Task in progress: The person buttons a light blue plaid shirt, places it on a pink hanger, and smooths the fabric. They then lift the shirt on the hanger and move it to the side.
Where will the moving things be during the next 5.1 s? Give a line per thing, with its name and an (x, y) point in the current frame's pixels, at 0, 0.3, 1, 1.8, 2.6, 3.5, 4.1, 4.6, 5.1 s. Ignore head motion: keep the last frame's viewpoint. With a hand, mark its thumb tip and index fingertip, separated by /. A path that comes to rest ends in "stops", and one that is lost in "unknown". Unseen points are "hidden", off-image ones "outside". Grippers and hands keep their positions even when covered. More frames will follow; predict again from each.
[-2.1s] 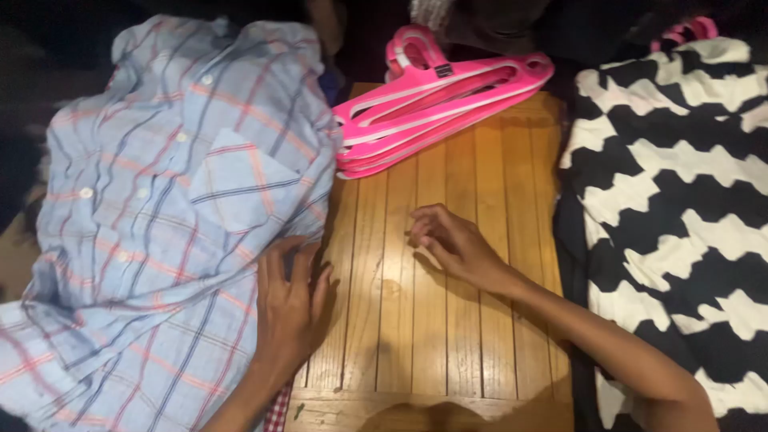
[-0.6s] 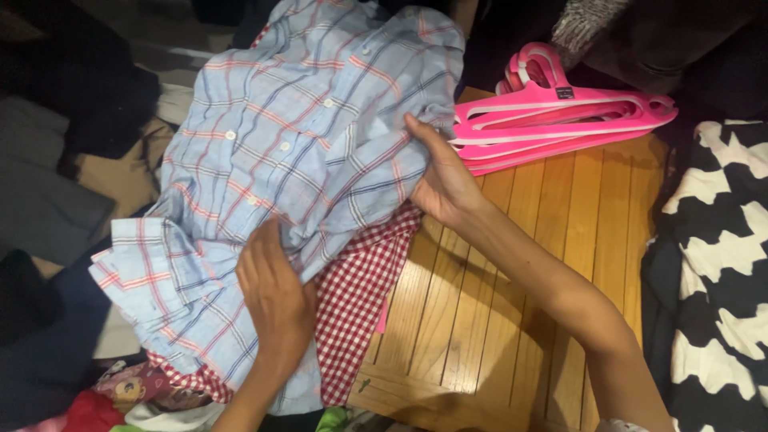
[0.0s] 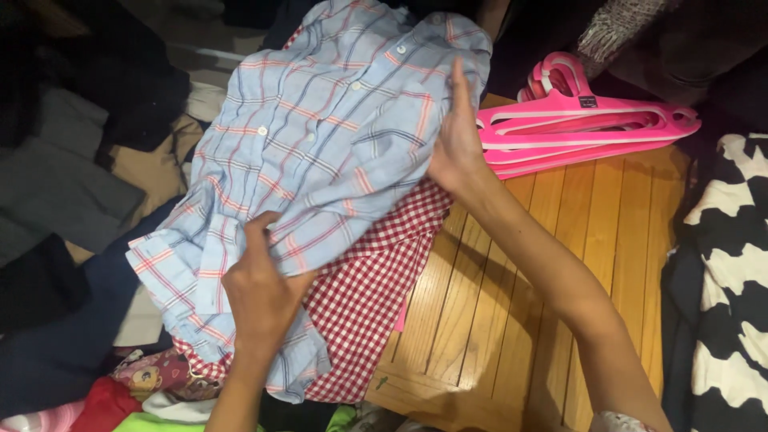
light blue plaid shirt: (318, 174) (320, 164) (402, 196) (574, 307) (585, 325) (583, 303) (587, 286) (588, 276) (587, 271)
left hand: (320, 259)/(278, 218) (234, 251)/(229, 203) (362, 291)/(370, 264) (581, 395)/(590, 334) (528, 301)/(534, 261) (552, 296)/(536, 251) (570, 270)/(568, 264) stops
right hand: (452, 56)/(393, 62) (418, 95)/(419, 89) (558, 101)/(536, 97) (646, 247)/(658, 243) (612, 367)/(649, 319) (616, 290)/(607, 270) (579, 272)/(577, 261) (576, 272)/(578, 268) (577, 272)/(580, 268)

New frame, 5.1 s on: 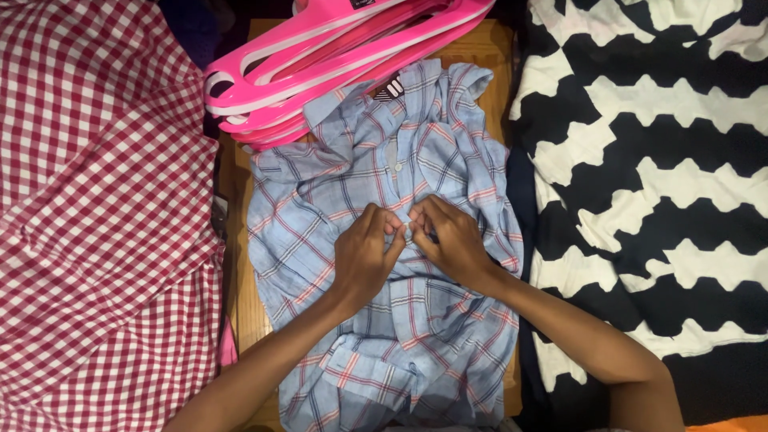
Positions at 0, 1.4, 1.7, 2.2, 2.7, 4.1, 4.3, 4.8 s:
light blue plaid shirt: (390, 246) (383, 253) (383, 254) (384, 253) (384, 253) (382, 255) (382, 258) (392, 270)
left hand: (404, 228)/(395, 230) (412, 239)/(410, 221) (419, 267)/(409, 259) (409, 251)/(404, 250) (414, 249)/(411, 242) (407, 247)/(403, 241) (399, 254)/(397, 260) (391, 319)/(392, 309)
right hand: (413, 226)/(414, 221) (426, 229)/(423, 218) (430, 255)/(425, 239) (423, 252)/(425, 244) (424, 252)/(425, 247) (417, 306)/(420, 284) (440, 292)/(444, 291) (602, 236)/(604, 215)

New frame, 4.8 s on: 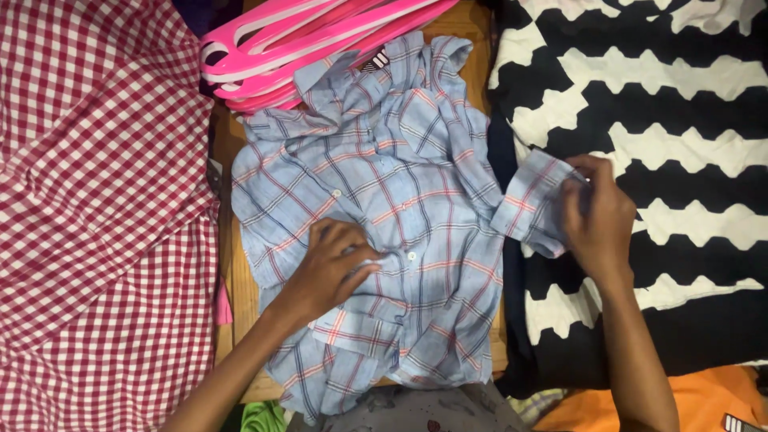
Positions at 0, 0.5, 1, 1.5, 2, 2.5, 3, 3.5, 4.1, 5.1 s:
light blue plaid shirt: (378, 222) (381, 228) (379, 222) (375, 207) (374, 205) (372, 207) (370, 208) (370, 208) (370, 206) (374, 218)
left hand: (378, 267)/(378, 258) (294, 228)/(296, 237) (403, 261)/(387, 221) (366, 226)/(350, 175) (386, 219)/(381, 217) (389, 229)/(388, 223) (390, 226)/(385, 225) (391, 227)/(382, 234) (392, 232)/(386, 231) (377, 254)/(371, 252)
right hand: (572, 183)/(574, 164) (447, 285)/(449, 253) (420, 276)/(437, 213) (420, 245)/(426, 179) (408, 217)/(404, 212) (401, 222)/(404, 219) (399, 224)/(400, 220) (398, 228)/(401, 225) (394, 229)/(395, 226) (405, 251)/(391, 230)

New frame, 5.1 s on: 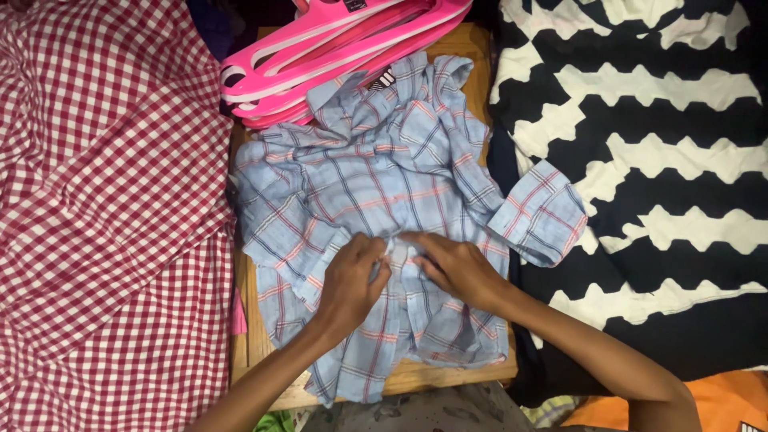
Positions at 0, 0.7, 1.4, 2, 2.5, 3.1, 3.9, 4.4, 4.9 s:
light blue plaid shirt: (384, 226) (383, 233) (386, 233) (389, 283) (388, 275) (382, 237) (380, 239) (379, 235) (373, 230)
left hand: (387, 260)/(382, 259) (302, 265)/(293, 256) (340, 302)/(337, 286) (367, 353)/(356, 342) (328, 170)/(322, 133) (277, 148)/(290, 120) (299, 152)/(283, 142) (312, 163)/(295, 131) (286, 155)/(286, 130)
right hand: (415, 257)/(400, 237) (452, 248)/(441, 240) (499, 223)/(489, 230) (485, 284)/(467, 281) (447, 157)/(445, 136) (489, 97)/(494, 108) (397, 143)/(410, 140) (482, 100)/(472, 92) (391, 27)/(385, 10)

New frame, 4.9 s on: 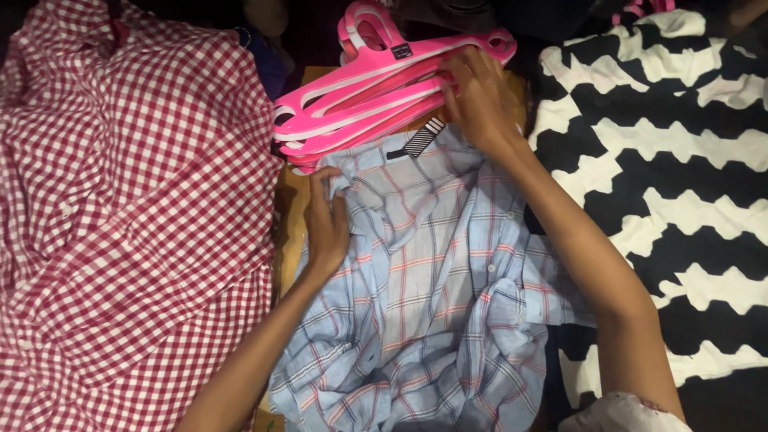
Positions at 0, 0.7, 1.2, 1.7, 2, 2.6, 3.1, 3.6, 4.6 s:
pink plastic hanger: (400, 68) (402, 66) (441, 115) (493, 164) (482, 176) (471, 177) (447, 167) (463, 163) (442, 184)
left hand: (334, 197)/(337, 174) (359, 193)/(352, 190) (359, 213)/(362, 179) (347, 190)/(357, 151) (341, 197)/(362, 158) (344, 205)/(366, 151) (413, 234)/(425, 173) (323, 162)/(331, 172) (381, 196)/(393, 196)
right hand: (443, 81)/(439, 66) (427, 55)/(412, 37) (474, 113)/(470, 92) (524, 168)/(520, 140) (509, 178)/(502, 152) (496, 176)/(491, 151) (474, 169)/(474, 141) (488, 165)/(491, 139) (469, 179)/(467, 157)

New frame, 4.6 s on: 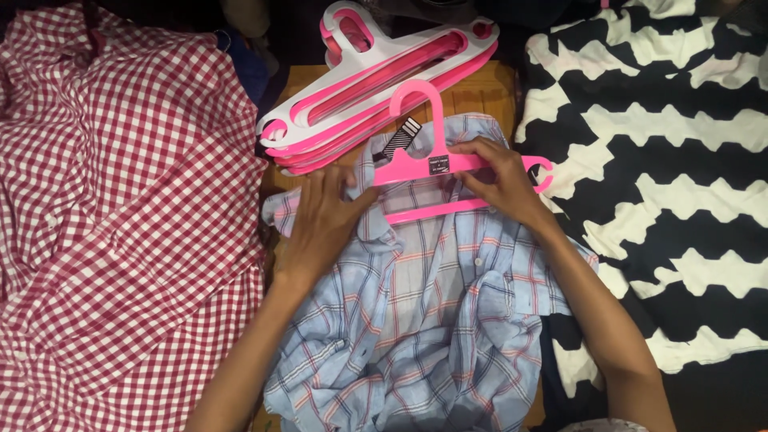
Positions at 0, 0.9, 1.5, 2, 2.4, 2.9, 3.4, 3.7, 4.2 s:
light blue plaid shirt: (406, 276) (407, 275) (410, 275) (408, 274) (408, 274) (407, 275) (418, 264) (419, 264) (410, 253)
pink plastic hanger: (426, 180) (437, 168) (438, 169) (421, 151) (413, 126) (425, 150) (412, 164) (402, 157) (396, 132)
left hand: (363, 195)/(375, 194) (305, 170)/(308, 192) (343, 188)/(335, 171) (332, 177)/(322, 171) (318, 172)/(314, 166) (318, 178)/(311, 173) (314, 181)/(303, 166) (309, 175)/(298, 160) (303, 168)/(291, 162)
right hand: (453, 173)/(449, 151) (461, 164)/(461, 139) (461, 163)/(461, 141) (557, 104)/(566, 87) (506, 146)/(502, 143) (530, 126)/(529, 125) (586, 100)/(588, 107) (592, 97)/(597, 105) (514, 144)/(512, 141)

